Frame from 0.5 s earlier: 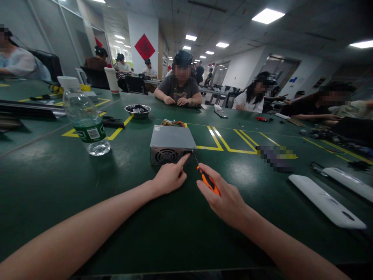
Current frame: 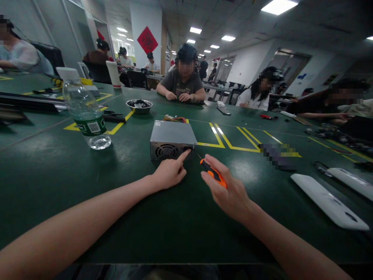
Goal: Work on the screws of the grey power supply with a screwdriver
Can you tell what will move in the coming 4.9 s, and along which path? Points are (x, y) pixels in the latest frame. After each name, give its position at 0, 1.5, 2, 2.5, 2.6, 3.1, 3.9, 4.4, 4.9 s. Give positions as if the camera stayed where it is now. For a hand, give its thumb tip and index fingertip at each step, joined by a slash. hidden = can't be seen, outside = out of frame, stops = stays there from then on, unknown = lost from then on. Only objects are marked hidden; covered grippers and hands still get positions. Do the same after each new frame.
orange and black screwdriver: (207, 166) (205, 175) (202, 176) (203, 177) (203, 177) (204, 176) (205, 176) (208, 177) (210, 175)
left hand: (183, 169)/(190, 149) (183, 170)/(190, 149) (182, 170)/(190, 149) (182, 170)/(190, 149) (182, 170)/(190, 149) (183, 170)/(190, 149) (187, 170)/(194, 151) (189, 169)/(194, 150) (185, 155)/(192, 147)
right hand: (210, 180)/(201, 174) (201, 188)/(211, 188) (195, 185)/(196, 185) (202, 175)/(199, 180) (202, 175)/(196, 180) (205, 174)/(198, 177) (206, 173)/(201, 176) (208, 173)/(205, 177) (210, 170)/(205, 174)

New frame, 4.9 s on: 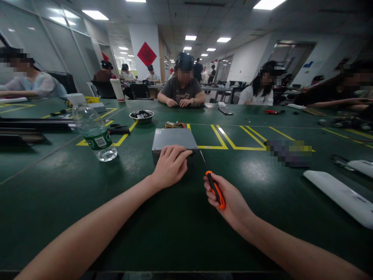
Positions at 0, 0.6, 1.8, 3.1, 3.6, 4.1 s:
orange and black screwdriver: (211, 179) (214, 175) (207, 183) (209, 184) (208, 183) (203, 185)
left hand: (185, 161)/(192, 152) (179, 161)/(184, 146) (180, 163)/(184, 147) (179, 163)/(185, 147) (179, 162)/(185, 147) (181, 167)/(192, 158)
right hand: (211, 174)/(206, 178) (214, 171)/(207, 175) (205, 178)/(201, 187) (207, 178)/(203, 187) (204, 179)/(206, 188) (199, 185)/(201, 187)

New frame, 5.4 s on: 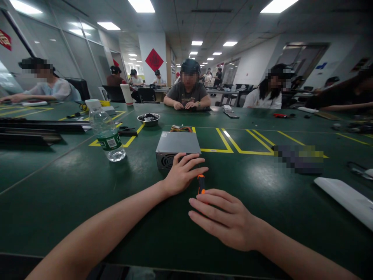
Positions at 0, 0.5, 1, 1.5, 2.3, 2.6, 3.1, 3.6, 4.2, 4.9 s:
orange and black screwdriver: (202, 183) (201, 183) (200, 184) (201, 184) (199, 184) (207, 182) (206, 183) (205, 182) (205, 183) (210, 180)
left hand: (197, 172)/(208, 170) (186, 161)/(190, 148) (189, 162)/(190, 150) (185, 168)/(194, 161) stops
right hand: (205, 220)/(191, 215) (199, 216)/(197, 209) (200, 217)/(197, 204) (201, 219)/(198, 203) (198, 217)/(191, 204) (206, 215)/(207, 199) (205, 213)/(208, 203) (201, 210)/(199, 196) (208, 203)/(198, 197) (212, 196)/(207, 190)

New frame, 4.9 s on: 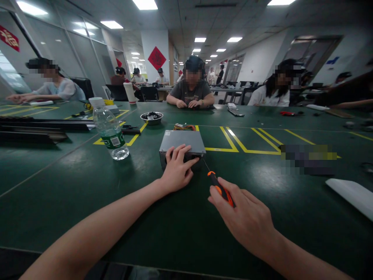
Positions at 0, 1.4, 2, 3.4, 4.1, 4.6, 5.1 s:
orange and black screwdriver: (215, 180) (212, 184) (204, 188) (211, 187) (205, 193) (192, 188) (192, 188)
left hand: (190, 169)/(199, 159) (187, 169)/(197, 160) (186, 169)/(197, 160) (191, 170)/(202, 161) (186, 170)/(196, 163) (186, 160)/(190, 149) (185, 159)/(189, 151)
right hand: (218, 197)/(212, 190) (213, 194)/(217, 193) (206, 187)/(202, 193) (211, 186)/(210, 186) (206, 193)/(204, 194) (194, 190)/(188, 189) (194, 189)/(189, 189)

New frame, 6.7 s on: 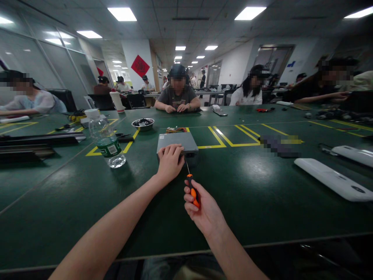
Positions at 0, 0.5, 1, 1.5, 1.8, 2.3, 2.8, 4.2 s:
orange and black screwdriver: (191, 181) (191, 181) (194, 177) (199, 170) (199, 167) (198, 172) (198, 171) (202, 169)
left hand: (182, 157)/(185, 150) (182, 157)/(184, 150) (182, 158)/(184, 150) (180, 167)/(187, 162) (183, 167)/(192, 156) stops
right hand: (192, 182)/(188, 182) (193, 181)/(190, 181) (197, 185)/(195, 177) (205, 183)/(195, 170) (201, 185)/(197, 182) (204, 193)/(196, 188) (203, 188)/(193, 183) (205, 180)/(199, 178)

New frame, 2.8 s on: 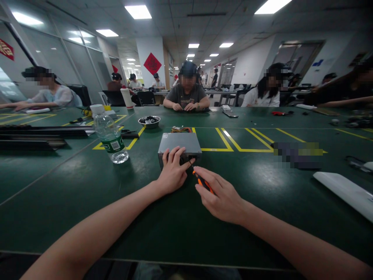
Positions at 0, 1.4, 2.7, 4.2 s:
left hand: (185, 171)/(195, 160) (182, 170)/(194, 161) (184, 157)/(188, 152) (185, 158)/(188, 152)
right hand: (202, 195)/(191, 189) (205, 186)/(198, 183) (193, 195)/(185, 193) (196, 193)/(189, 191)

